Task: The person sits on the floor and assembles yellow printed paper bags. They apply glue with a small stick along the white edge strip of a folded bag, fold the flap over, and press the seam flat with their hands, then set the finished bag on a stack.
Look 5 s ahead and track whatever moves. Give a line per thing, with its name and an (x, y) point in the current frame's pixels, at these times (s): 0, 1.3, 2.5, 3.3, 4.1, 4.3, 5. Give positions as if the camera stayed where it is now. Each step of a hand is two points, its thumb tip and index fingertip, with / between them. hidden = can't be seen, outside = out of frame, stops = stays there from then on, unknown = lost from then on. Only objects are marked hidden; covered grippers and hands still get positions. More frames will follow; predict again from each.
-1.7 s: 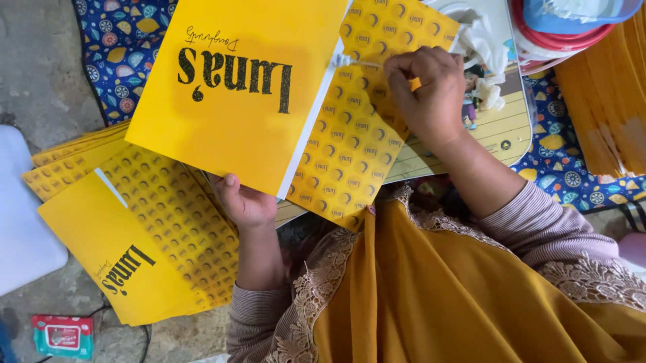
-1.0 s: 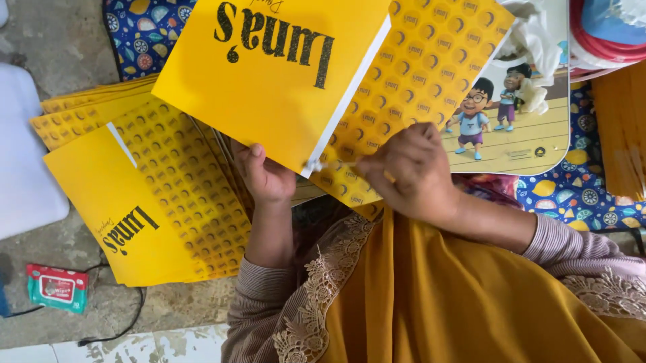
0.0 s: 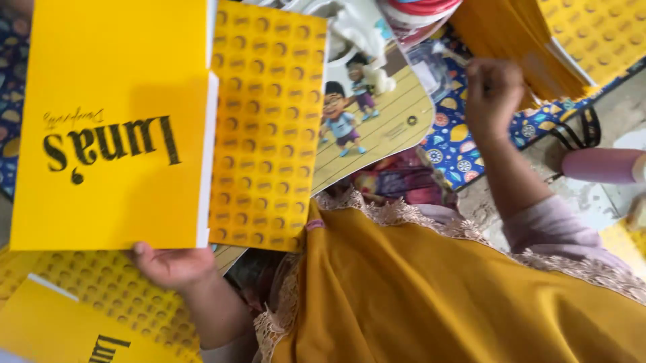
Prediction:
yellow Luna's paper bag: (172, 119) (164, 126) (149, 128) (139, 137) (145, 138) stops
crumpled white tissue: (362, 32) (362, 32) (356, 20) (110, 171) (144, 148) (143, 145) (149, 132)
left hand: (143, 243)/(131, 222) (152, 259)/(116, 245) (118, 238)/(95, 229) (127, 229)/(108, 221) stops
right hand: (476, 66)/(472, 69) (270, 204)/(262, 201) (383, 9)/(393, 21) (155, 146)/(149, 147) (186, 115)/(188, 130) (184, 108)/(191, 124) (199, 93)/(201, 108)

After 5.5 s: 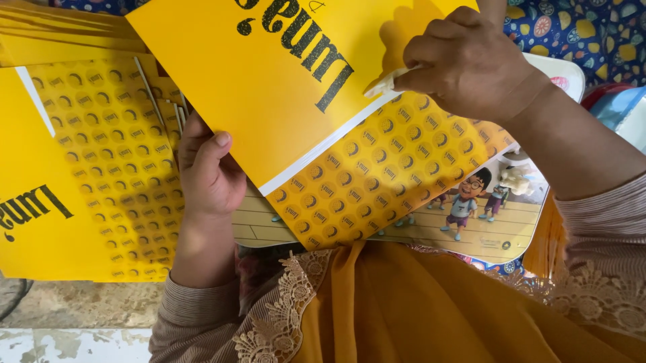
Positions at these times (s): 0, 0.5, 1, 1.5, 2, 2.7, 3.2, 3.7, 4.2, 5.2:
yellow Luna's paper bag: (330, 75) (334, 69) (340, 77) (335, 87) (326, 99) (348, 132) (334, 141) (344, 130) (350, 120) (361, 105)
crumpled white tissue: (385, 85) (427, 58) (545, 145) (522, 179) (517, 216) stops
left hand: (227, 135)/(219, 115) (224, 132)/(214, 111) (237, 133)/(233, 107) (228, 130)/(232, 96) (215, 128)/(217, 119) (244, 156)/(238, 113) (229, 165)/(234, 133) (233, 150)/(243, 125) (289, 192)/(243, 120) (290, 187)/(246, 112)
right hand: (411, 72)/(400, 79) (478, 34)/(440, 50) (567, 161)/(565, 160) (516, 188)/(514, 180) (294, 214)/(292, 184) (301, 225)/(295, 207) (303, 220)/(301, 204) (308, 207)/(302, 189) (310, 198)/(306, 172) (324, 187)/(315, 164)

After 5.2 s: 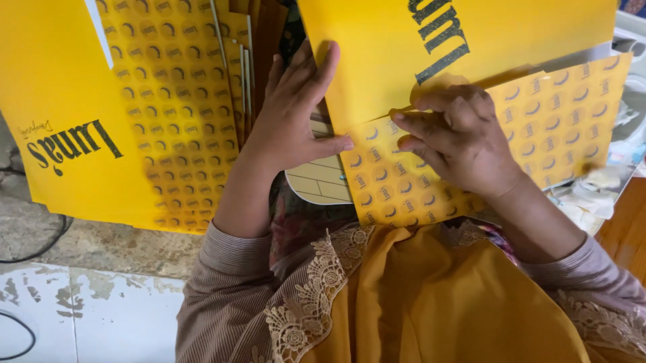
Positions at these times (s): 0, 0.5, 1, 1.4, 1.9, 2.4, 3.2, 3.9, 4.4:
right hand: (399, 144)/(396, 117) (431, 140)/(428, 117) (427, 138)/(424, 115) (433, 140)/(426, 116) (437, 142)/(431, 115) (440, 148)/(441, 112) (469, 116)/(497, 67) (483, 109)/(539, 78) (490, 89)/(545, 76)

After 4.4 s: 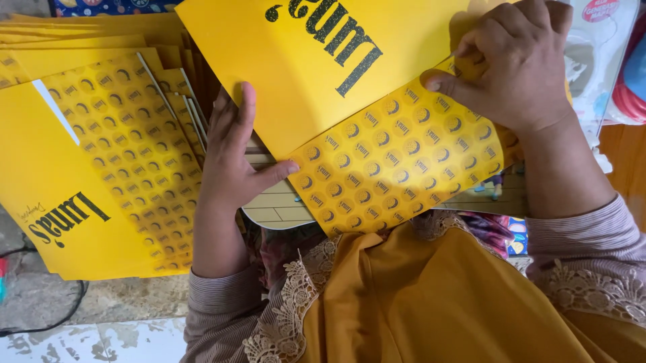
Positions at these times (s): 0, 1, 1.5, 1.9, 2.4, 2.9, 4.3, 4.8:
right hand: (425, 80)/(475, 54) (427, 83)/(472, 54) (431, 82)/(475, 50) (430, 84)/(475, 51) (425, 84)/(471, 55) (426, 82)/(468, 50) (424, 80)/(439, 42) (424, 74)/(434, 55)

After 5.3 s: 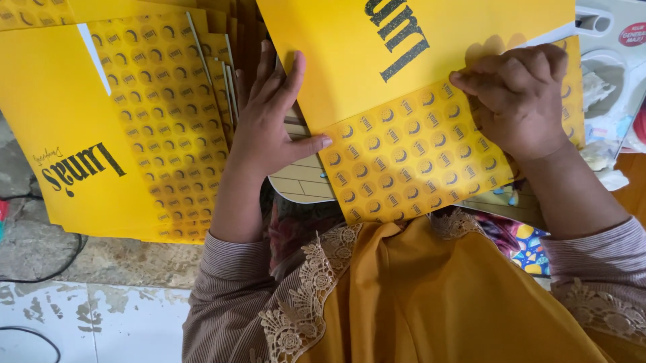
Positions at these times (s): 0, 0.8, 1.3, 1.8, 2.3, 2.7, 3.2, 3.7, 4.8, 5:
yellow Luna's paper bag: (417, 48) (413, 51) (415, 53) (415, 52) (415, 52) (414, 49) (422, 41) (425, 37) (429, 46) (428, 44)
left hand: (332, 139)/(296, 58) (331, 139)/(294, 60) (332, 139)/(294, 60) (333, 139)/(299, 58) (388, 178)/(367, 133) (391, 164)/(365, 131) (404, 70)/(405, 74) (453, 73)/(449, 64) (457, 83)/(462, 79) (408, 95)/(414, 92)
right hand: (462, 72)/(454, 77) (437, 105)/(411, 84) (415, 124)/(367, 111) (421, 127)/(367, 112) (400, 130)/(367, 109) (387, 131)/(369, 104) (405, 115)/(416, 101) (413, 119)/(411, 104) (430, 127)/(417, 107) (432, 125)/(417, 104)

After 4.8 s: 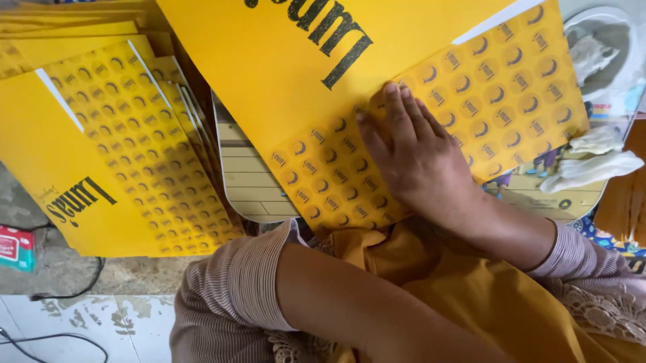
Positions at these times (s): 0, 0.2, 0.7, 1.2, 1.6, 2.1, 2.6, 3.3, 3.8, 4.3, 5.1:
yellow Luna's paper bag: (361, 44) (361, 42) (358, 42) (349, 48) (346, 48) (348, 42) (352, 41) (349, 41) (351, 41) (358, 39) (352, 39)
crumpled white tissue: (591, 169) (591, 169) (591, 169) (591, 169) (591, 169) (591, 169) (591, 169) (591, 169) (591, 169) (591, 169) (568, 174)
left hand: (405, 78)/(410, 73) (367, 91)/(372, 87) (394, 89)/(409, 83) (364, 99)/(373, 81) (359, 103)/(373, 62) (367, 103)/(379, 56) (367, 101)/(381, 57) (363, 107)/(380, 61) (362, 103)/(379, 62) (363, 102)/(381, 57) (367, 104)/(383, 54)
right hand: (381, 132)/(361, 113) (383, 129)/(361, 110) (379, 126)/(360, 112) (369, 136)/(348, 118) (375, 130)/(363, 112) (383, 132)/(376, 108) (374, 122)/(374, 103) (424, 94)/(417, 70) (402, 104)/(377, 81) (496, 129)/(493, 129) (566, 146)/(584, 132)

